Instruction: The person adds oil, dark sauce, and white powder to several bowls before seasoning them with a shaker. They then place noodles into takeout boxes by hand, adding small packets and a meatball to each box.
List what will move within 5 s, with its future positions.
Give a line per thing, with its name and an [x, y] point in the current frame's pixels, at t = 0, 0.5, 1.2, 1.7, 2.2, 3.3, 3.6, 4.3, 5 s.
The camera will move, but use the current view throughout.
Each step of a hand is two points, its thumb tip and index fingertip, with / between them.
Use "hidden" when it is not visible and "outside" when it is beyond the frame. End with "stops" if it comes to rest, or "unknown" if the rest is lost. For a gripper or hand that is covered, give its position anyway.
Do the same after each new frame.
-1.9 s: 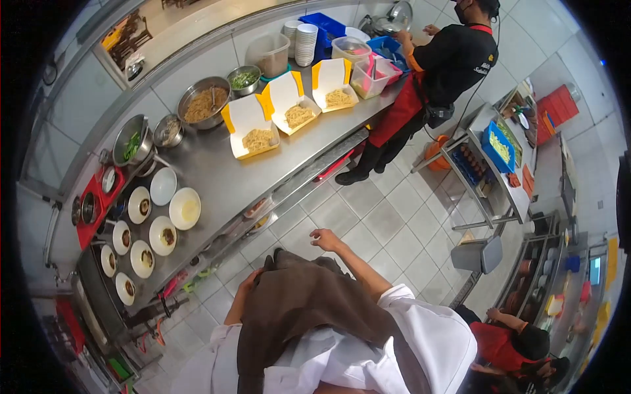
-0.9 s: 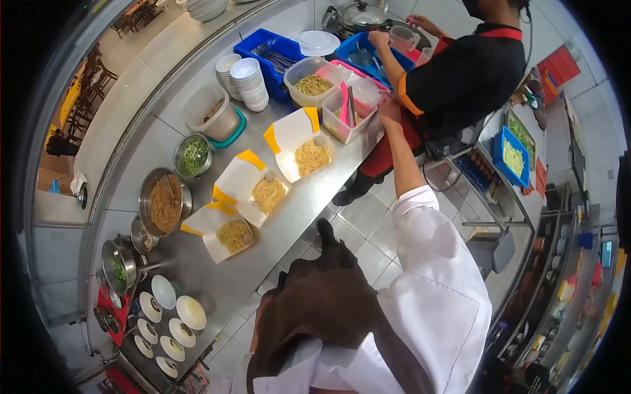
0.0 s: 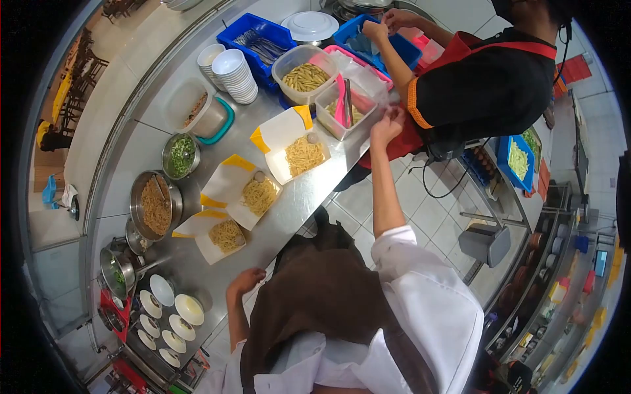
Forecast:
clear plastic sheet: [383, 101] [317, 197] [291, 182] [284, 182] [302, 171] [300, 154] stops
left hand: [263, 275]/[264, 273] [300, 195]/[312, 176] [274, 196]/[267, 177] [265, 194]/[261, 184] [269, 186]/[267, 174] [282, 179]/[284, 166] [293, 167]/[295, 155] [294, 162]/[292, 152] [285, 162]/[286, 152]
right hand: [389, 108]/[389, 108] [350, 181]/[343, 188] [319, 171]/[319, 168] [304, 171]/[302, 163] [338, 152]/[336, 150] [313, 130]/[315, 130] [316, 132]/[319, 130] [308, 147]/[305, 133] [318, 147]/[322, 129]

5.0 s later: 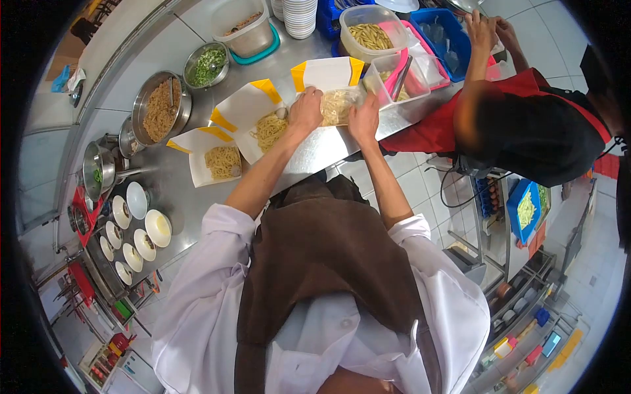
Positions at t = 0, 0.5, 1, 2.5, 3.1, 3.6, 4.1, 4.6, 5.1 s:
clear plastic sheet: [337, 106] [328, 109] [332, 108] [321, 111] stops
clear plastic sheet: hidden hidden hidden hidden hidden hidden hidden [226, 202] [209, 183]
bunch of clear plastic sheets: hidden hidden hidden [420, 49] [261, 121] [263, 159] [263, 185] [243, 168] [221, 159]
left hand: [316, 108]/[320, 99] [318, 103]/[316, 95] [304, 89]/[320, 95] [283, 129]/[271, 110] [264, 155]/[249, 138] [243, 173]/[242, 168] [247, 194]/[242, 193] [197, 216]/[191, 216] [188, 201]/[188, 199]
right hand: [355, 107]/[367, 92] [342, 96]/[342, 97] [312, 101]/[313, 99] [424, 53]/[424, 46] [292, 124]/[297, 121] [293, 142]/[297, 137] [289, 156]/[295, 163] [263, 144]/[263, 145] [265, 115]/[273, 117]

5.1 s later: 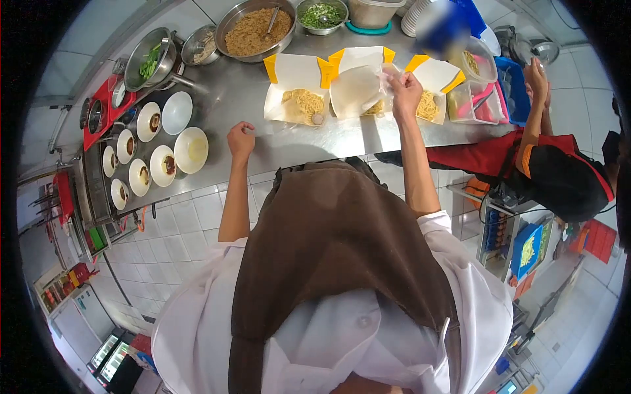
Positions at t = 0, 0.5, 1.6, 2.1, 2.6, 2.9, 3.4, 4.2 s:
clear plastic sheet: hidden hidden [374, 107] [387, 101] [385, 102] [376, 105] [366, 115] [376, 92]
bunch of clear plastic sheets: [359, 91] [368, 96] [447, 96] [508, 79] [508, 76] [499, 86] [499, 86] hidden
left hand: [249, 130]/[250, 128] [276, 113]/[268, 104] [350, 94]/[347, 98] [368, 106]/[368, 107] [367, 110]/[368, 110] [357, 104]/[355, 104] [373, 109]/[374, 111] [355, 98]/[355, 78]
right hand: [387, 79]/[397, 84] [388, 89]/[391, 93] [460, 93]/[456, 90] [514, 90]/[516, 89] [510, 85]/[511, 84] [508, 88]/[515, 103] [376, 114]/[381, 94] [398, 91]/[402, 87]

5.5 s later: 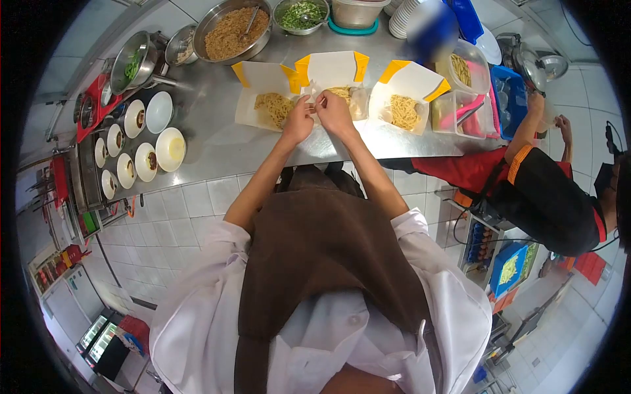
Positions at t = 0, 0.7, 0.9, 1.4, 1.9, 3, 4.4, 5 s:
clear plastic sheet: hidden hidden hidden hidden hidden hidden [235, 150] [252, 119]
left hand: [312, 112]/[310, 97] [316, 113]/[319, 100] [316, 114]/[319, 107] [319, 112]/[318, 111] [316, 108]/[316, 97] [321, 98]/[322, 98] [219, 149]/[218, 144] [232, 112]/[239, 99]
right hand: [315, 104]/[318, 102] [342, 103]/[353, 102] [358, 95]/[359, 98] [352, 107]/[355, 104] [323, 121]/[326, 113] [339, 96]/[335, 88] [253, 134]/[259, 113] [263, 125]/[262, 131]

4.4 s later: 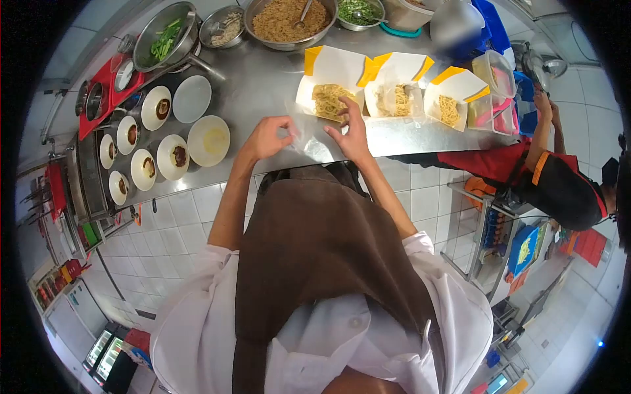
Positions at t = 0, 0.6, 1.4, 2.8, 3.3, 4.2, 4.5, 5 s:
clear plastic sheet: [314, 138] [328, 108] [338, 100] [323, 94] [334, 98] [340, 100] [330, 100] [327, 99]
left hand: [293, 136]/[291, 132] [302, 98]/[310, 86] [304, 103]/[315, 91] [292, 87]/[293, 85] [318, 108]/[326, 96] [319, 107]/[324, 92] [291, 132]/[295, 117] [270, 208]/[275, 203]
right hand: [334, 122]/[344, 102] [336, 115]/[335, 121] [365, 107]/[363, 109] [347, 99]/[344, 101] [355, 104]/[358, 107] [356, 102]/[366, 102] [320, 93]/[324, 94] [320, 139]/[324, 138]

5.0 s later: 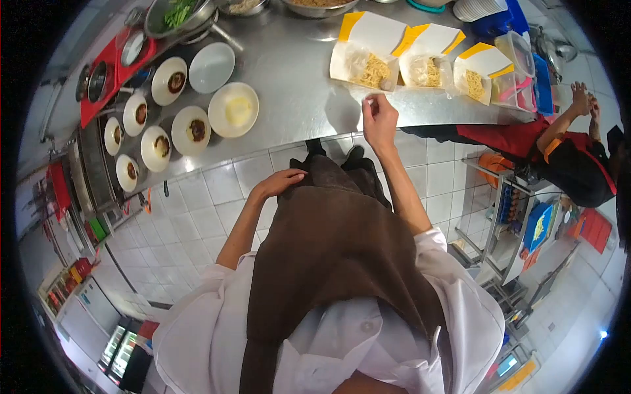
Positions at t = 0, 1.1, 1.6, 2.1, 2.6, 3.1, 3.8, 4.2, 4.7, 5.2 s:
small red sauce packet: hidden hidden hidden hidden [289, 145] [308, 172] [334, 44] hidden hidden hidden
small orange sauce packet: hidden hidden hidden hidden hidden [338, 143] [397, 102] [357, 27] [339, 31] [339, 53]
left hand: [305, 178]/[307, 174] [288, 178]/[284, 172] [278, 120]/[273, 114] [275, 120]/[271, 117] [275, 137]/[279, 134] [309, 158]/[308, 156] [344, 48]/[342, 45] [378, 58]/[373, 54] [369, 66]/[362, 58] [383, 74]/[379, 66]
right hand: [364, 103]/[368, 102] [307, 134]/[308, 125] [313, 122]/[312, 113] [317, 130]/[318, 122] [317, 129]/[318, 122] [334, 145]/[340, 141] [397, 108]/[401, 101] [366, 32]/[365, 24] [350, 33]/[347, 26] [342, 52]/[342, 45]

